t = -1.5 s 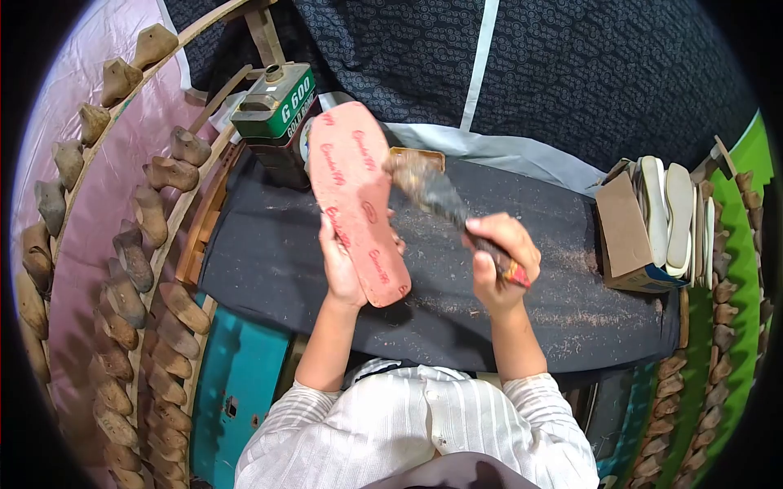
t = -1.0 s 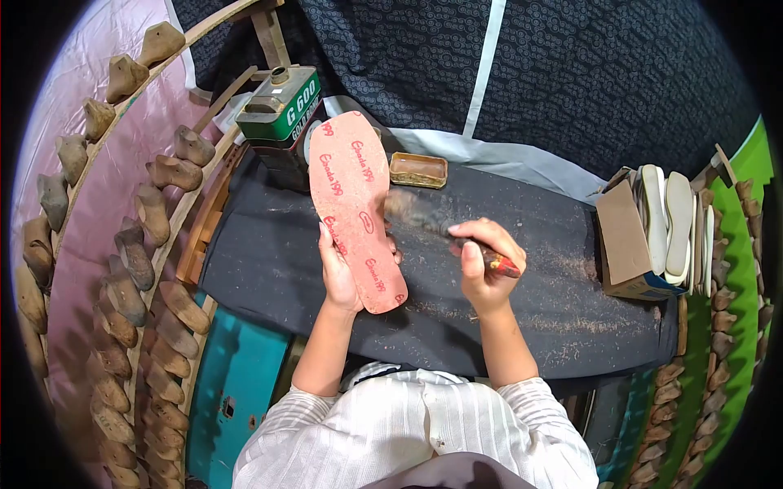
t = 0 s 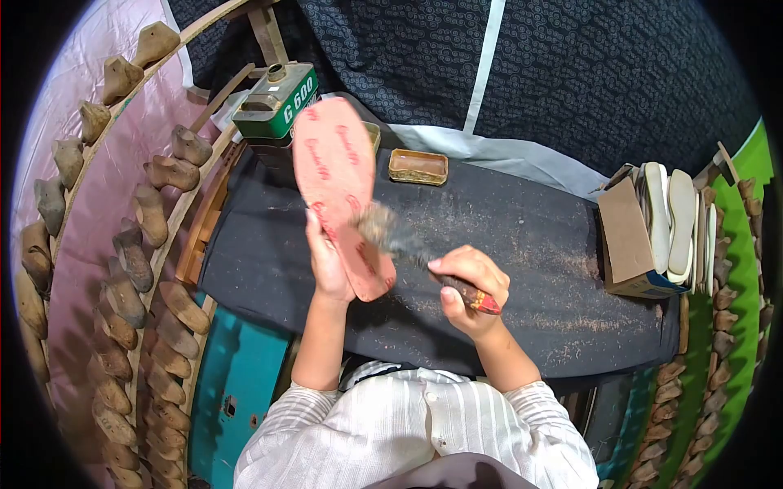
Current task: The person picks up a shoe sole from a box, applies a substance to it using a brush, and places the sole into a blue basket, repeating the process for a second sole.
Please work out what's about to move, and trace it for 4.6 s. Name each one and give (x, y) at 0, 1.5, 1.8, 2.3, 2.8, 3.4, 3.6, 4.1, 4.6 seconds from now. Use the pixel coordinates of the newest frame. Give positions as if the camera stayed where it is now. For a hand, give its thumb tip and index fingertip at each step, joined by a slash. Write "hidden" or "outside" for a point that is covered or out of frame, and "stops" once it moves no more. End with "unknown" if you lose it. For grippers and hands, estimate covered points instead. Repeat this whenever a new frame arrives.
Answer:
pink shoe sole with red print: (341, 199) (319, 189) (312, 189) (362, 203) (345, 202) (329, 213) (328, 221) (320, 242) (336, 304)
brush with red-tipped handle: (422, 257) (429, 260) (416, 296) (447, 232) (406, 275) (437, 162) (428, 164) (435, 169) (425, 170)
left hand: (300, 210)/(359, 194) (285, 201)/(333, 177) (281, 201)/(327, 175) (322, 208)/(378, 198) (312, 207)/(361, 197) (299, 221)/(344, 209) (296, 229)/(342, 216) (288, 252)/(335, 234) (302, 326)/(348, 289)
right hand: (431, 284)/(435, 264) (436, 289)/(439, 269) (418, 305)/(420, 293) (450, 257)/(460, 233) (410, 293)/(411, 275) (444, 162)/(446, 158) (432, 161)/(435, 157) (435, 177)/(446, 163) (429, 237)/(435, 221)

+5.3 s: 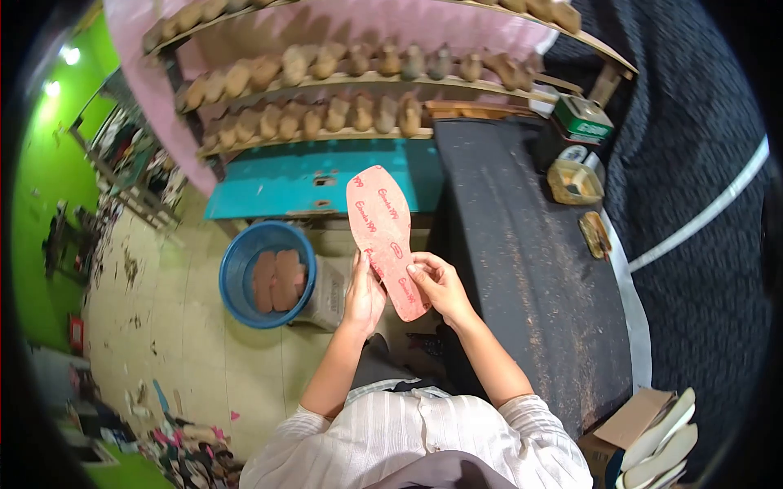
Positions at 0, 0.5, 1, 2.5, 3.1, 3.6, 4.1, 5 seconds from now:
pink shoe sole with red print: (385, 243) (252, 256) (203, 279) (259, 284) (270, 299) (276, 297) stops
left hand: (358, 252)/(374, 237) (224, 270)/(226, 253) (192, 278)/(196, 270) (247, 282)/(238, 277) (259, 300)/(254, 280) (236, 280)/(234, 273) (216, 262)/(215, 259) (493, 472)/(497, 469)
right hand: (408, 268)/(404, 259) (271, 270)/(274, 263) (220, 298)/(221, 288) (281, 297)/(273, 277) (291, 301)/(279, 285) (269, 280)/(269, 271) (248, 284)/(248, 279) outside

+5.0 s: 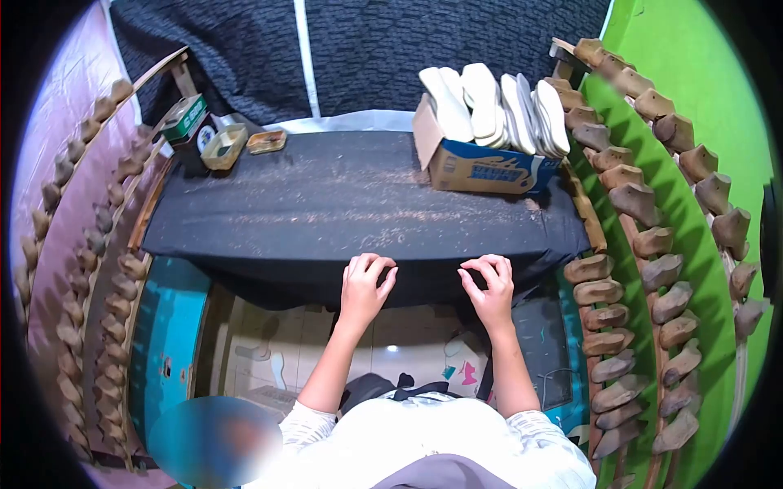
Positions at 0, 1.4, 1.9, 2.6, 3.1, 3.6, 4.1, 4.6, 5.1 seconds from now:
brush with red-tipped handle: (272, 141) (272, 141) (272, 141) (272, 141) (272, 141) (272, 141) (271, 136) (259, 127) (271, 131)
pink printed shoe sole with cream back: hidden (450, 78) (449, 150) (340, 172) (227, 205) (225, 194) (230, 179) (239, 171) (242, 165)
left hand: (392, 270)/(389, 266) (447, 97)/(439, 94) (421, 144)/(422, 139) (306, 193)/(301, 194) (224, 201)/(235, 195) (201, 194)/(231, 179) (209, 179)/(238, 167) (218, 169)/(248, 162) (220, 162)/(251, 157)
right hand: (461, 273)/(467, 267) (473, 149)/(477, 142) (471, 144)/(446, 156) (351, 190)/(347, 183) (252, 218)/(256, 215) (274, 153)/(287, 138) (266, 135)/(269, 128) (253, 126)/(251, 117) (266, 133)/(261, 121)

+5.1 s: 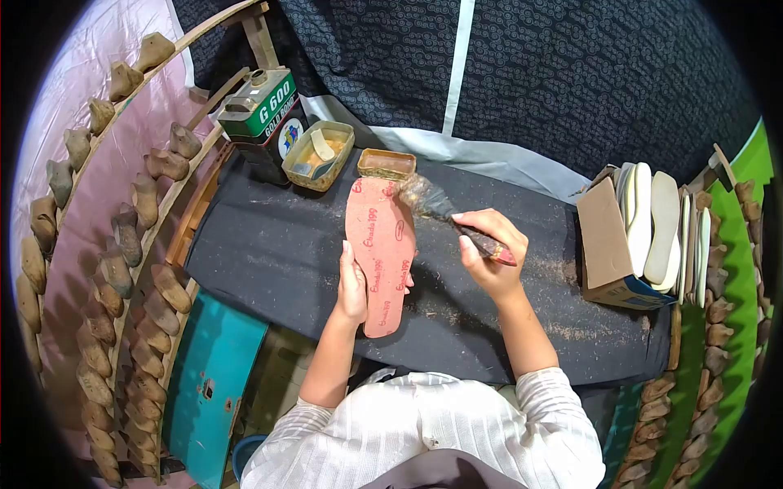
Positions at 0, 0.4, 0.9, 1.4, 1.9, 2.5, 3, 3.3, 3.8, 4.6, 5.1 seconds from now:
brush with red-tipped handle: (453, 219) (449, 226) (458, 228) (431, 265) (429, 271) (403, 242) (415, 260) (412, 164) (392, 164) (397, 247) (385, 261)
pink printed shoe sole with cream back: (383, 254) (374, 252) (379, 256) (373, 257) (380, 253) (386, 247) (364, 245) (348, 254) (333, 256) (361, 243) (355, 245)
left hand: (342, 240)/(399, 240) (330, 240)/(393, 240) (334, 242)/(395, 241) (331, 245)/(391, 239) (338, 243)/(385, 225) (343, 238)/(385, 223) (327, 236)/(368, 220) (305, 247)/(358, 231) (289, 252)/(339, 232) (315, 238)/(359, 212) (311, 237)/(358, 212)
right hand: (458, 238)/(457, 218) (458, 243)/(456, 224) (463, 242)/(465, 222) (437, 277)/(436, 258) (432, 283)/(429, 264) (413, 270)/(409, 251) (430, 276)/(420, 263) (417, 169)/(419, 162) (392, 160)/(395, 156) (406, 267)/(400, 244) (398, 281)/(388, 262)

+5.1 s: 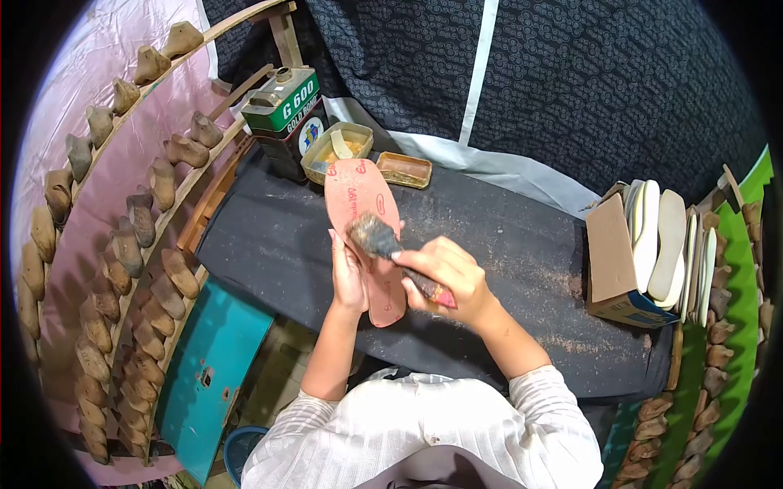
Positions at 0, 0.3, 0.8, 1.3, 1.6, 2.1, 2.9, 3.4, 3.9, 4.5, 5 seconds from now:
brush with red-tipped handle: (398, 257) (392, 251) (389, 263) (396, 280) (396, 283) (387, 288) (398, 275) (384, 274) (376, 290) (414, 164) (410, 166)
pink printed shoe sole with cream back: (369, 241) (372, 243) (371, 247) (360, 246) (351, 247) (340, 244) (333, 244) (325, 238) (321, 234) (319, 246) (304, 239)
left hand: (328, 230)/(375, 209) (333, 231)/(375, 210) (327, 238)/(366, 218) (320, 238)/(363, 217) (311, 239)/(358, 215) (296, 238)/(347, 209) (286, 237)/(332, 210) (279, 236)/(327, 206) (275, 232)/(322, 200) (287, 243)/(319, 218) (274, 243)/(307, 216)
right hand: (409, 276)/(402, 256) (406, 279)/(400, 255) (402, 289)/(393, 265) (407, 301)/(401, 278) (406, 306)/(398, 287) (400, 311)/(390, 292) (406, 285)/(397, 263) (396, 287)/(387, 268) (388, 305)/(377, 285) (420, 163)/(422, 159) (416, 160)/(420, 155)

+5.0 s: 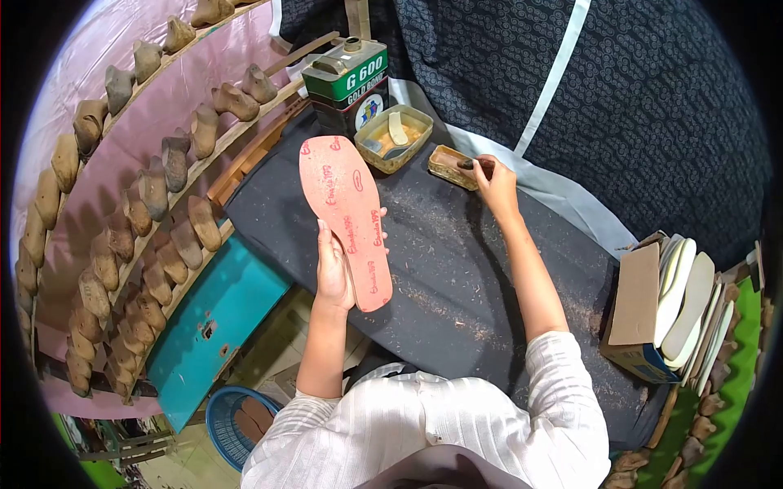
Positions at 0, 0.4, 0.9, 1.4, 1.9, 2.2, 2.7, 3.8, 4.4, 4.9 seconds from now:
brush with red-tipped handle: (469, 166) (486, 185) (432, 305) (429, 321) (450, 316) (446, 324) (463, 318) (448, 312) (444, 294) (443, 261)
pink printed shoe sole with cream back: (350, 220) (359, 209) (349, 197) (333, 198) (335, 193) (336, 196) (339, 199) (353, 209) (355, 209) (373, 214)
left hand: (317, 218)/(358, 197) (325, 203)/(368, 182) (313, 199)/(368, 168) (291, 204)/(347, 166) (290, 199)/(347, 159) (288, 201)/(343, 159) (290, 204)/(345, 162) (307, 210)/(366, 180) (309, 207)/(363, 180) (323, 215)/(388, 191)
right hand: (476, 162)/(480, 158) (485, 193)/(489, 176) (436, 319)/(436, 298) (433, 334)/(429, 314) (454, 332)/(453, 316) (455, 335)/(450, 323) (470, 334)/(467, 316) (448, 322)/(447, 303) (450, 317)/(446, 293) (446, 287)/(452, 260)

